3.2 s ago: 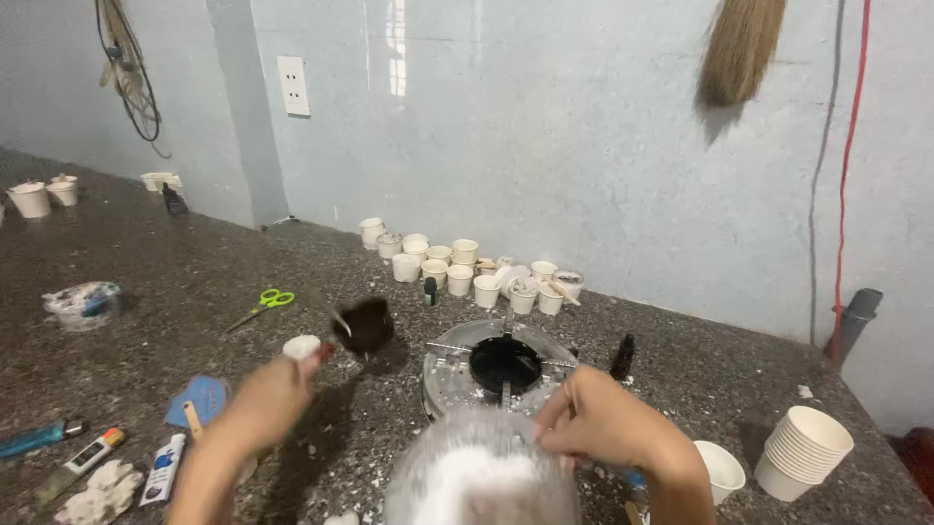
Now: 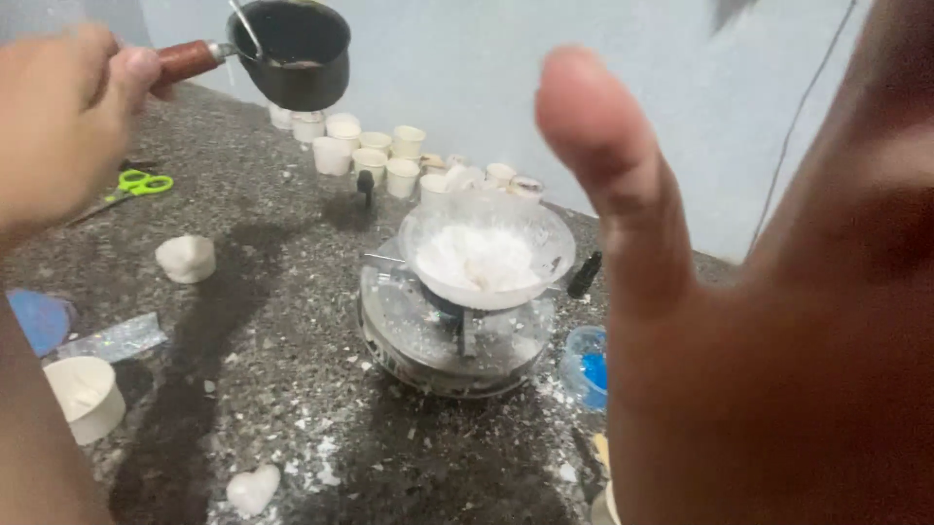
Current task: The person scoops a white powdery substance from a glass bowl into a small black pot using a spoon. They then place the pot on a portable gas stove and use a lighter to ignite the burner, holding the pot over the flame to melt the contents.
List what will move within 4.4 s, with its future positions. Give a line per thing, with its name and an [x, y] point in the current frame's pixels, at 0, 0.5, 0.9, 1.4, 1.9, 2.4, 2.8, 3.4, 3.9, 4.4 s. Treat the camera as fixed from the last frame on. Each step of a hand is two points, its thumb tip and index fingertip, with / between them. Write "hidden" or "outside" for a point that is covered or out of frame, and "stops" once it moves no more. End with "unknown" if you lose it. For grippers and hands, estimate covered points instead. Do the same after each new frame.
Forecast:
small black pot with wooden handle: [293, 55] [266, 55] [292, 87] [322, 206] [305, 220] [330, 215] [421, 197] [313, 192] [427, 273] [476, 305]
metal spoon: [244, 25] [220, 31] [246, 64] [273, 143] [256, 160] [282, 150] [383, 124] [265, 118] [404, 218] [468, 234]
left hand: [150, 62]/[150, 99] [100, 42]/[115, 95] [125, 76]/[131, 129] [185, 179]/[135, 239] [175, 192]/[145, 249] [211, 183]/[161, 252] [297, 180]/[249, 224] [176, 169]/[146, 234] [304, 238]/[296, 288] [357, 260]/[342, 287]

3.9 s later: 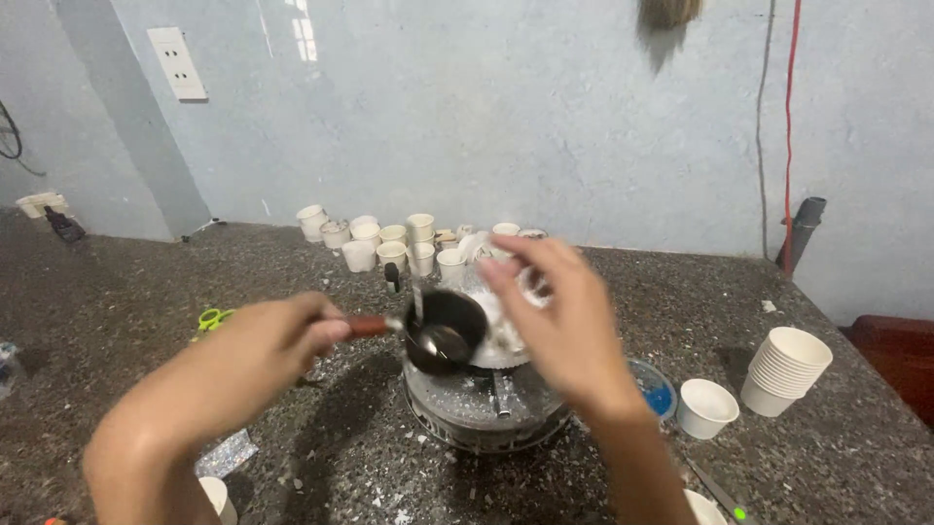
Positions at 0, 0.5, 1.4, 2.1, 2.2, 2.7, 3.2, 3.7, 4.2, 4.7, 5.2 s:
small black pot with wooden handle: [444, 331] [485, 348] [387, 334] [396, 347] [396, 345] [395, 344] [415, 301] [435, 297] [409, 304] [414, 306] [433, 307]
metal spoon: [417, 295] [467, 295] [546, 292] [527, 303] [524, 304] [526, 315] [536, 274] [501, 252] [520, 307] [519, 307] [521, 263]
left hand: [349, 327]/[350, 365] [388, 335]/[383, 357] [296, 323]/[274, 369] [318, 336]/[272, 369] [317, 333]/[272, 368] [317, 329]/[277, 370] [332, 295]/[313, 342] [357, 293]/[336, 331] [324, 295]/[312, 341] [330, 297]/[313, 344] [357, 296]/[337, 343]
right hand: [488, 271]/[494, 241] [496, 272]/[504, 238] [547, 273]/[546, 280] [548, 300]/[546, 307] [549, 299]/[546, 311] [554, 305]/[547, 322] [585, 266]/[571, 281] [549, 257]/[543, 263] [551, 300]/[543, 307] [555, 290]/[543, 305] [574, 248]/[559, 269]

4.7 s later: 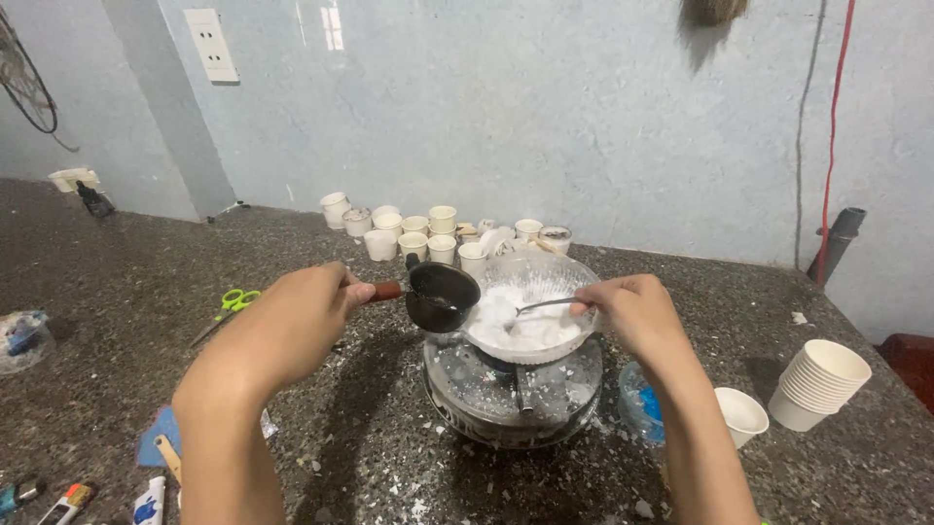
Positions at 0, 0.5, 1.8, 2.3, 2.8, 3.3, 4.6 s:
small black pot with wooden handle: [441, 298] [461, 299] [450, 294] [453, 291] [463, 285] [464, 268] [420, 277]
glass bowl of white powder: [528, 308] [528, 308] [528, 308] [528, 308] [528, 308] [528, 308] [557, 299]
metal spoon: [543, 305] [551, 260] [558, 321] [577, 288] [586, 242] [545, 223] [555, 301]
left hand: [359, 283]/[339, 330] [385, 284]/[363, 329] [372, 279]/[346, 323] [373, 275]/[350, 322] [383, 271]/[360, 314] [383, 262]/[360, 304] [344, 266]/[320, 316]
right hand: [581, 290]/[568, 305] [607, 247]/[590, 267] [586, 306]/[577, 331] [625, 276]/[607, 295] [642, 240]/[632, 267] [591, 245]/[594, 243] [587, 287]/[598, 309]

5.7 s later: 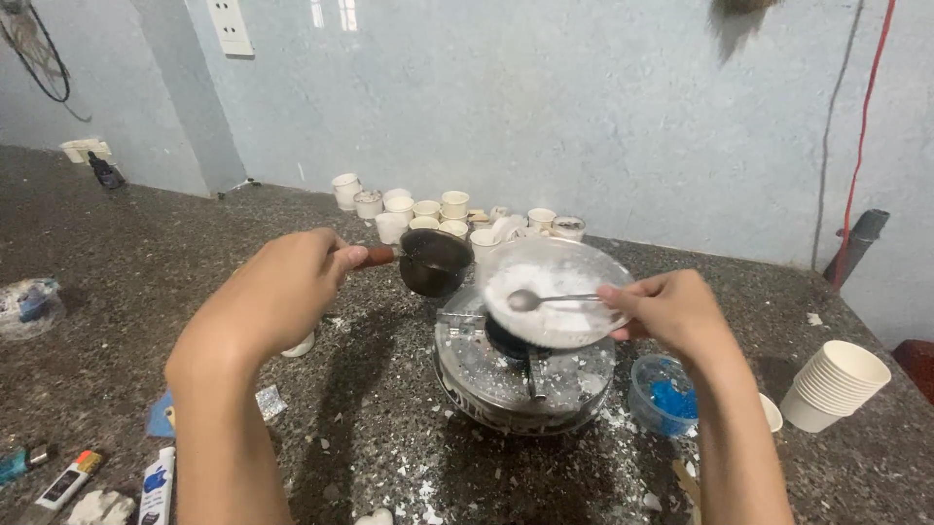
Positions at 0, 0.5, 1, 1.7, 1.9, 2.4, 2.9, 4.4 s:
small black pot with wooden handle: [435, 262] [437, 267] [441, 269] [445, 266] [451, 269] [496, 280] [459, 266] [456, 262]
glass bowl of white powder: [558, 293] [535, 285] stops
metal spoon: [558, 298] [562, 273] [553, 291] [553, 283] [567, 263] [541, 255] [581, 271] [535, 293]
left hand: [360, 245]/[335, 299] [363, 249]/[339, 297] [367, 253]/[341, 300] [370, 251]/[345, 297] [373, 251]/[352, 300] [424, 258]/[410, 284] [392, 248]/[371, 276] [382, 244]/[372, 273]
right hand: [596, 295]/[602, 308] [600, 263]/[605, 271] [580, 287]/[588, 299] [592, 277]/[586, 292] [608, 260]/[603, 275] [591, 260]/[592, 257] [621, 271]/[627, 282] [574, 294]/[570, 310]

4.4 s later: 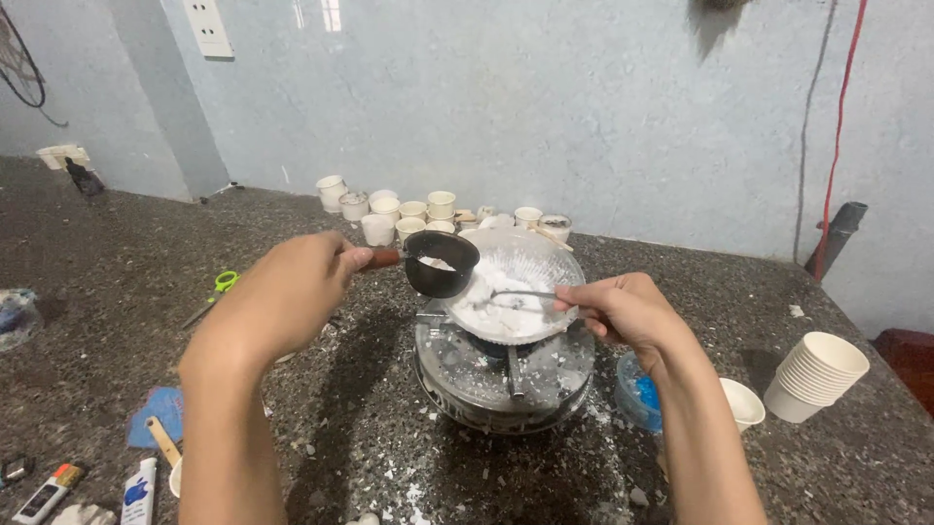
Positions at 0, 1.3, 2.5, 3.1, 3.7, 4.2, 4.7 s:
metal spoon: [521, 293] [554, 265] [509, 302] [533, 239] [546, 257] [496, 290] [507, 286]
left hand: [364, 248]/[356, 277] [364, 252]/[362, 260] [353, 254]/[348, 268] [364, 247]/[354, 286] [363, 248]/[344, 287] [351, 245]/[335, 287] [349, 245]/[334, 288]
right hand: [560, 293]/[556, 309] [592, 266]/[590, 278] [542, 300]/[541, 315] [576, 247]/[569, 266] [564, 257]/[568, 269] [522, 301]/[521, 312] [540, 290]/[534, 303]

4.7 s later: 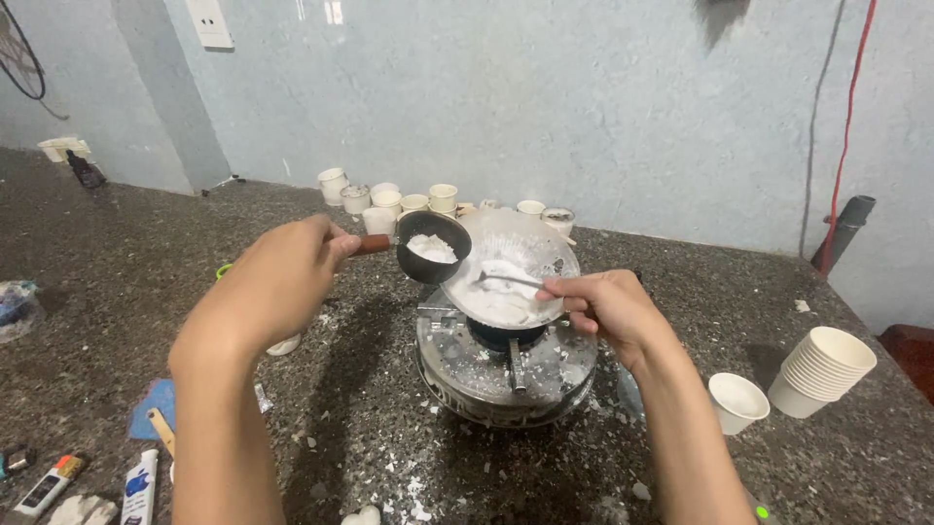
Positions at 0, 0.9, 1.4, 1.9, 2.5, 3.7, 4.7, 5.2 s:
small black pot with wooden handle: [432, 246] [453, 257] [441, 254] [439, 255] [437, 256] [460, 267] [447, 258] [447, 260]
metal spoon: [509, 280] [529, 226] [547, 283] [536, 310] [530, 294] [520, 248] [543, 299] [523, 299]
left hand: [349, 237]/[334, 281] [376, 241]/[376, 277] [363, 237]/[340, 286] [360, 240]/[338, 283] [359, 238]/[350, 286] [386, 251]/[370, 282] [371, 242]/[359, 270] [366, 244]/[359, 274]
right hand: [543, 284]/[536, 297] [563, 241]/[563, 245] [572, 289]/[575, 309] [565, 305]/[565, 324] [564, 290]/[560, 306] [563, 255]/[557, 263] [580, 294]/[575, 305] [557, 293]/[555, 308]

